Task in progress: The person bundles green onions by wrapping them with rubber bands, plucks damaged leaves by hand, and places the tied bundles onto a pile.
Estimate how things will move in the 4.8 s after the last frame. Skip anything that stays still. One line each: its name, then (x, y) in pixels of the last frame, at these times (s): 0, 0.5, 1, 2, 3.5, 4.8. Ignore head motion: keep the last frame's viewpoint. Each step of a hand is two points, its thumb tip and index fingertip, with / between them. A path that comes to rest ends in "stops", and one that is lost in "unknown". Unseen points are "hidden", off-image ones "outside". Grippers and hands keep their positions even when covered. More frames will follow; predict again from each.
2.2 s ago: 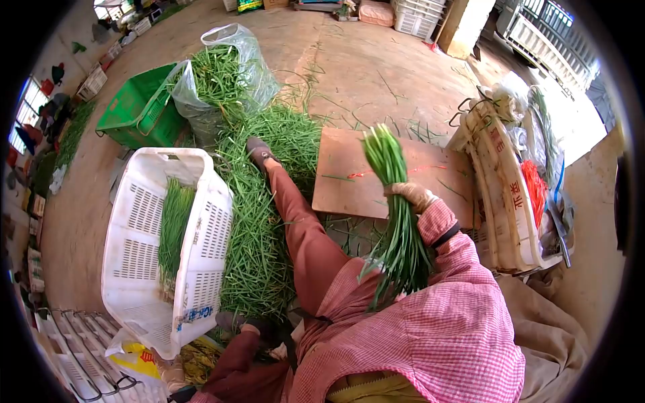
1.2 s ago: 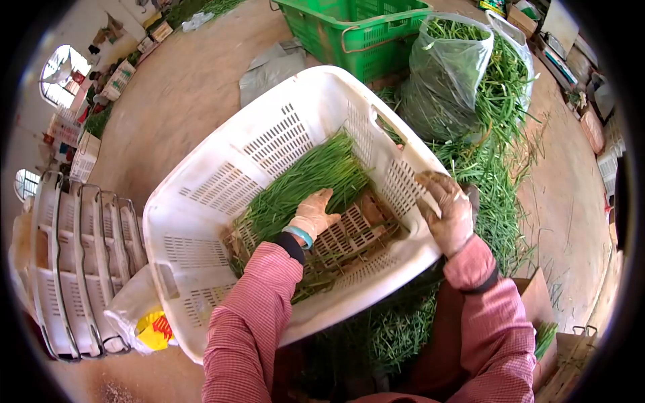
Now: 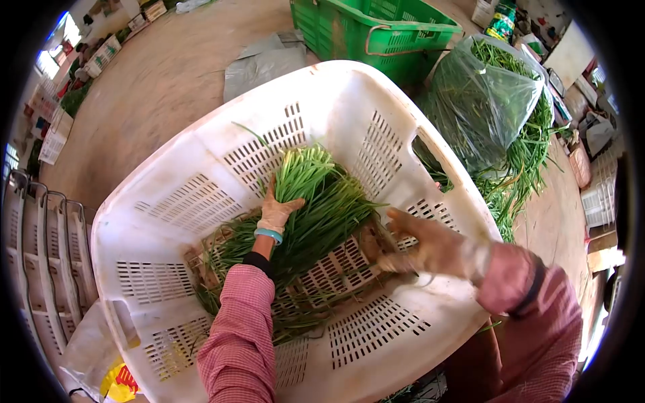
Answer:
bunch of green onions: (287, 201) (277, 199) (259, 210) hidden hidden hidden
left hand: (298, 198)/(275, 176) (277, 194)/(268, 185) (279, 212)/(270, 193) unknown
right hand: (382, 255)/(395, 214) (294, 158)/(323, 146) (250, 205)/(257, 147) unknown

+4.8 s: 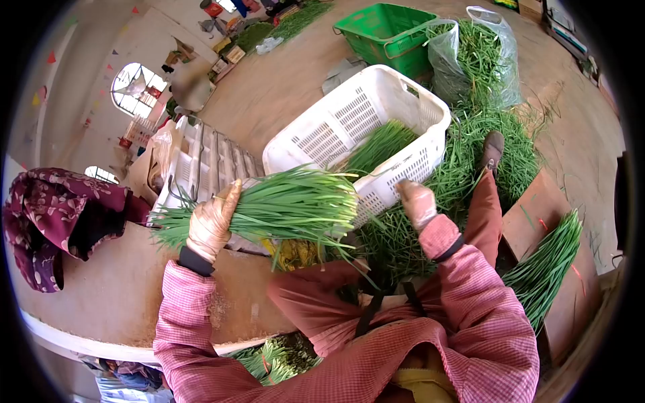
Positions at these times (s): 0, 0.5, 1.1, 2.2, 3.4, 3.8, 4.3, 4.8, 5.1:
bunch of green onions: (272, 207) (291, 232) (321, 234) (320, 274) (293, 216) (362, 292) (362, 288) (344, 289) (344, 288)
left hand: (220, 216)/(237, 180) (235, 228)/(253, 198) (275, 255)/(284, 236) (294, 325)/(305, 317) (262, 278)/(269, 257) (332, 349)/(319, 309) (356, 334)/(366, 310) (350, 324)/(352, 310) (355, 323)/(353, 308)
right hand: (401, 187)/(398, 184) (375, 208)/(335, 216) (357, 255)/(355, 247) (380, 220)/(377, 224) (357, 235)/(345, 256) (374, 235)/(345, 246) (393, 185)/(385, 195) (441, 205)/(440, 202) (378, 278)/(377, 273)

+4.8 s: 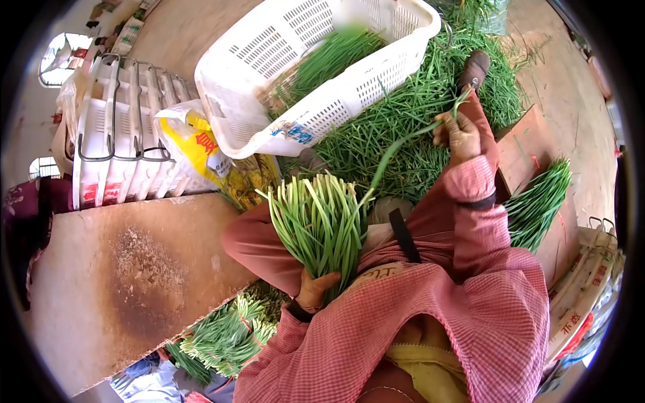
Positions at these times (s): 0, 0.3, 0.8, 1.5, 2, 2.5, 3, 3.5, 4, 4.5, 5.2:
bunch of green onions: (321, 230) (322, 230) (330, 232) (330, 235) (327, 242) (328, 240) (329, 239) (336, 235) (351, 235) (344, 232) (361, 232)
left hand: (336, 275)/(334, 255) (344, 275)/(337, 254) (348, 271)/(337, 249) (307, 257)/(322, 245) (300, 265)/(315, 251) (302, 264)/(318, 253) (303, 263)/(319, 249) (335, 274)/(336, 247) (359, 280)/(351, 253) (353, 276)/(344, 253) (349, 287)/(356, 250)
right hand: (437, 121)/(433, 117) (368, 216)/(364, 207) (336, 232)/(330, 173) (353, 219)/(356, 188) (386, 215)/(386, 173) (364, 231)/(354, 208) (436, 108)/(458, 88) (370, 206)/(370, 204) (357, 205)/(358, 191) (392, 169)/(386, 167) (345, 152)/(332, 169)

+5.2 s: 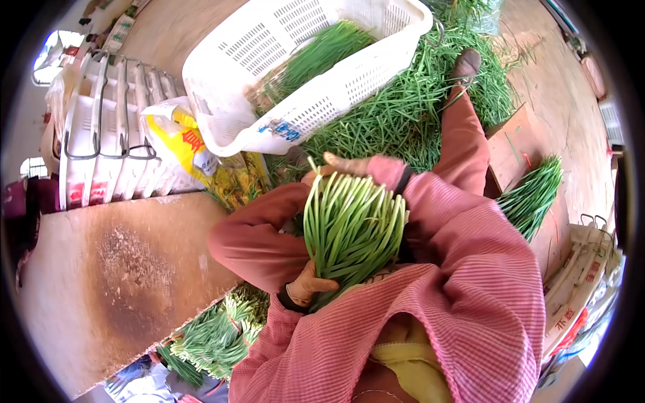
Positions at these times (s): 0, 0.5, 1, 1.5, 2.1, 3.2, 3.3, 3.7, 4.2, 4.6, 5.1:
bunch of green onions: (350, 230) (322, 226) (327, 240) (330, 235) (324, 237) (311, 237) (317, 237) (306, 275) outside (326, 302) (365, 265)
left hand: (339, 287)/(345, 249) (320, 280)/(328, 250) (318, 292)/(317, 220) (322, 265)/(340, 230) (323, 276)/(331, 236) (325, 266)/(323, 228) (331, 264)/(325, 224) (333, 251)/(337, 219) (263, 218)/(267, 200) (314, 303)/(310, 157) (380, 242)/(380, 172)
right hand: (333, 148)/(320, 166) (425, 121)/(432, 111) (338, 206)/(321, 185) (339, 198)/(329, 182) (381, 231)/(370, 175) (324, 213)/(311, 180) (310, 224)/(312, 179) (298, 222)/(295, 167) unknown

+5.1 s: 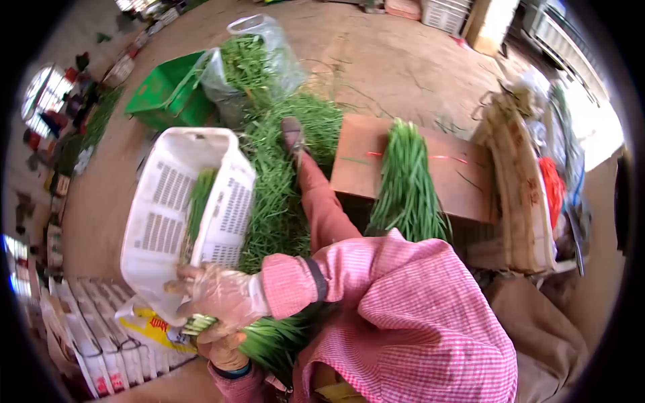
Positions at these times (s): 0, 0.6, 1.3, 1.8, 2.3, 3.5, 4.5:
bunch of green onions: (262, 338) (85, 352) (219, 318) (220, 316) (217, 320) (143, 358) outside
left hand: (254, 321)/(234, 284) (76, 365)/(54, 352) (287, 314)/(288, 303) (287, 316)/(287, 308) (290, 319)/(288, 317) (129, 360)/(112, 347) outside
right hand: (213, 340)/(184, 306) (304, 292)/(301, 284) (264, 286)/(255, 278) (245, 272)/(245, 268) (220, 297)/(214, 296) (185, 365)/(128, 319) outside

